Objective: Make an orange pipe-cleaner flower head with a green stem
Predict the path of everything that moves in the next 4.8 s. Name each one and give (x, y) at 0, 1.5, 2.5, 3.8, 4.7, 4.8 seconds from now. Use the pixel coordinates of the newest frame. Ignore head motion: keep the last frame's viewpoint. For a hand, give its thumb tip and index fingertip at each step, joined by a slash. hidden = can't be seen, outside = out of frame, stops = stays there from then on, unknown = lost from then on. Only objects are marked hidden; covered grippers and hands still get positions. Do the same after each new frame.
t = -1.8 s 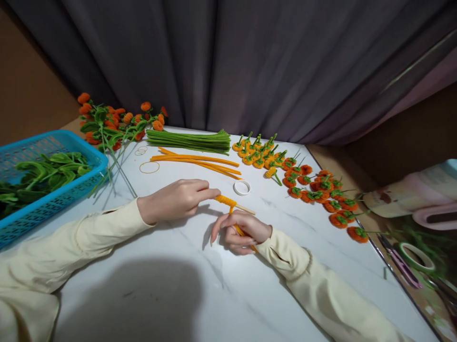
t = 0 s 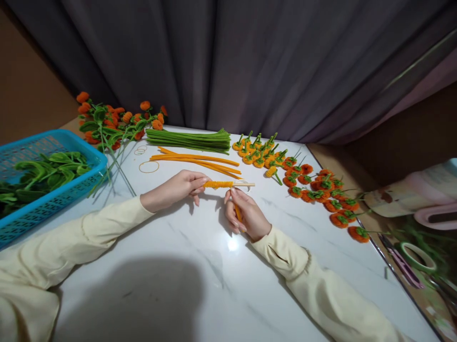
orange pipe cleaner: (223, 185) (216, 185) (222, 195) (206, 211) (226, 185) (226, 185)
pair of thin wooden sticks: (223, 184) (213, 184) (220, 194) (201, 207) (220, 184) (220, 184)
left hand: (212, 180)/(205, 191) (184, 182)/(205, 181) (205, 183)/(210, 188) (190, 192)/(197, 204) (192, 185)/(215, 182) (191, 185)/(214, 182)
right hand: (232, 189)/(227, 200) (222, 199)/(218, 210) (230, 203)/(229, 215) (225, 211)/(233, 223) (230, 191)/(231, 202) (229, 191)/(231, 202)

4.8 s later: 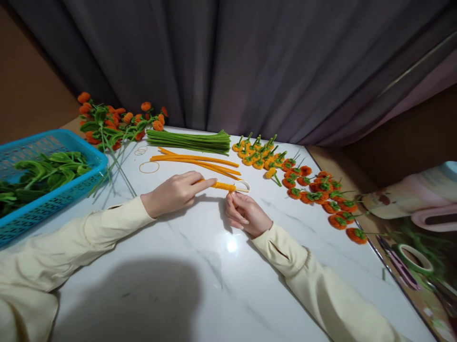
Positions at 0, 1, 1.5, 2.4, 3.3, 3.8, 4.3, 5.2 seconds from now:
orange pipe cleaner: (226, 186) (209, 217) (213, 206) (221, 188) (230, 192) (225, 198) (223, 199) (228, 206)
pair of thin wooden sticks: (220, 185) (215, 199) (213, 206) (221, 188) (227, 194) (221, 198) (221, 199) (226, 206)
right hand: (229, 192)/(231, 203) (222, 222)/(236, 234) (229, 212)/(234, 226) (231, 192)/(228, 198) (237, 193)/(234, 201) (247, 205)/(243, 208) (241, 198)/(234, 196) (242, 208)/(237, 199)

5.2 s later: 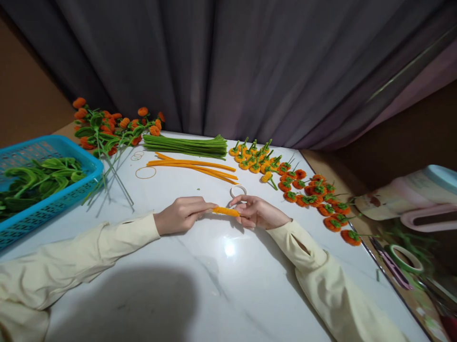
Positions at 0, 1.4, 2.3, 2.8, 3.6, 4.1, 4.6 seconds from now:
orange pipe cleaner: (226, 211) (225, 217) (218, 202) (220, 204) (234, 207) (228, 205) (224, 206)
pair of thin wooden sticks: (224, 211) (223, 217) (216, 201) (217, 202) (229, 204) (224, 201) (223, 204)
left hand: (204, 208)/(218, 207) (201, 217)/(220, 216) (206, 187)/(213, 187) (209, 193)/(215, 199) (232, 200)/(237, 201) (225, 188)/(221, 204) (226, 188)/(224, 203)
right hand: (239, 213)/(234, 203) (227, 209)/(233, 205) (228, 199)/(231, 200) (229, 200)/(231, 201) (236, 197)/(237, 197) (233, 195)/(232, 199) (227, 212)/(219, 216)

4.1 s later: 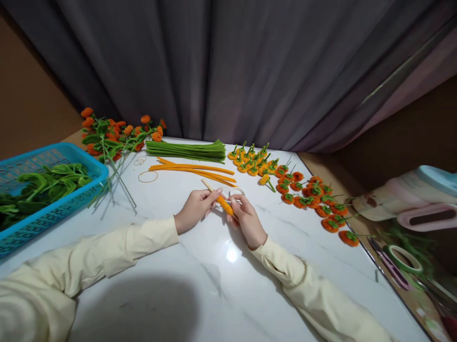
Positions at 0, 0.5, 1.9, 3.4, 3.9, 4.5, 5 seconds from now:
orange pipe cleaner: (226, 206) (222, 207) (223, 209) (222, 211) (221, 209) (222, 209) (217, 214)
pair of thin wooden sticks: (222, 202) (221, 205) (222, 208) (221, 210) (220, 208) (219, 208) (215, 213)
left hand: (223, 190)/(220, 205) (224, 190)/(222, 205) (225, 197)/(231, 206) (221, 201)/(229, 213) (219, 199)/(227, 212) (223, 200)/(228, 215) (219, 200)/(224, 212)
right hand: (231, 196)/(230, 200) (224, 212)/(217, 217) (218, 213)/(211, 227) (220, 216)/(216, 232) (217, 215)/(214, 233) (222, 217)/(218, 233) (213, 220)/(207, 226)

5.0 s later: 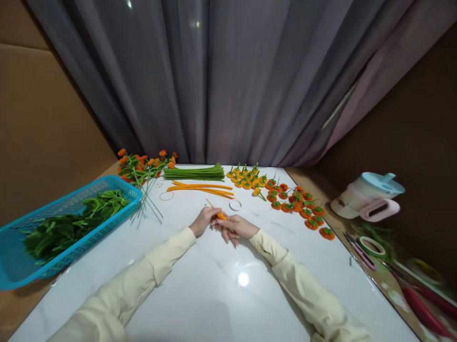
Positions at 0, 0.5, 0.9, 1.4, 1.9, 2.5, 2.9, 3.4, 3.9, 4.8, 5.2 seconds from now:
orange pipe cleaner: (221, 217) (220, 216) (221, 217) (220, 217) (220, 219) (221, 220) (220, 226) stops
left hand: (221, 207)/(226, 216) (220, 209)/(225, 217) (223, 210)/(225, 220) (221, 210)/(220, 223) (219, 211)/(219, 223) (221, 213)/(226, 222) (220, 217)/(230, 226) (229, 211)/(235, 221) (227, 215)/(235, 224) (221, 217)/(231, 212) (222, 216)/(232, 216)
right hand: (218, 219)/(214, 226) (216, 222)/(212, 225) (218, 221)/(217, 230) (217, 219)/(220, 231) (217, 222)/(219, 232) (217, 220)/(222, 234) (216, 231)/(221, 240) (223, 222)/(220, 237) (220, 225)/(222, 238) (221, 231)/(217, 222) (221, 231)/(217, 225)

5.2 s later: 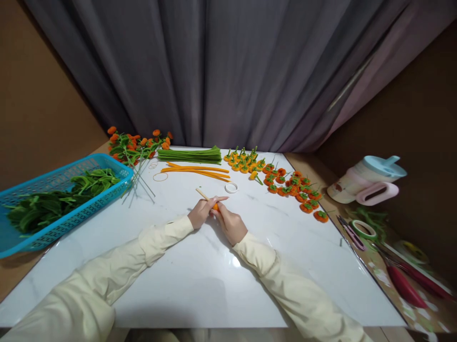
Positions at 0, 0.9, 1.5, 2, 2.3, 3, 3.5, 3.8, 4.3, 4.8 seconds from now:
orange pipe cleaner: (215, 206) (216, 205) (216, 199) (212, 190) (212, 189) (205, 195) (204, 207) stops
pair of thin wooden sticks: (214, 205) (214, 203) (215, 198) (213, 192) (213, 191) (205, 197) (204, 202) stops
left hand: (216, 197)/(227, 198) (216, 191)/(225, 199) (221, 195)/(225, 196) (223, 198)/(225, 199) (221, 195)/(223, 197) (206, 182)/(210, 182) (210, 185)/(201, 194) (211, 186)/(202, 195) stops
right hand: (215, 212)/(211, 206) (213, 211)/(213, 206) (223, 196)/(211, 211) (221, 200)/(212, 212) (219, 201)/(214, 215) (208, 216)/(205, 221) (200, 226)/(209, 229) stops

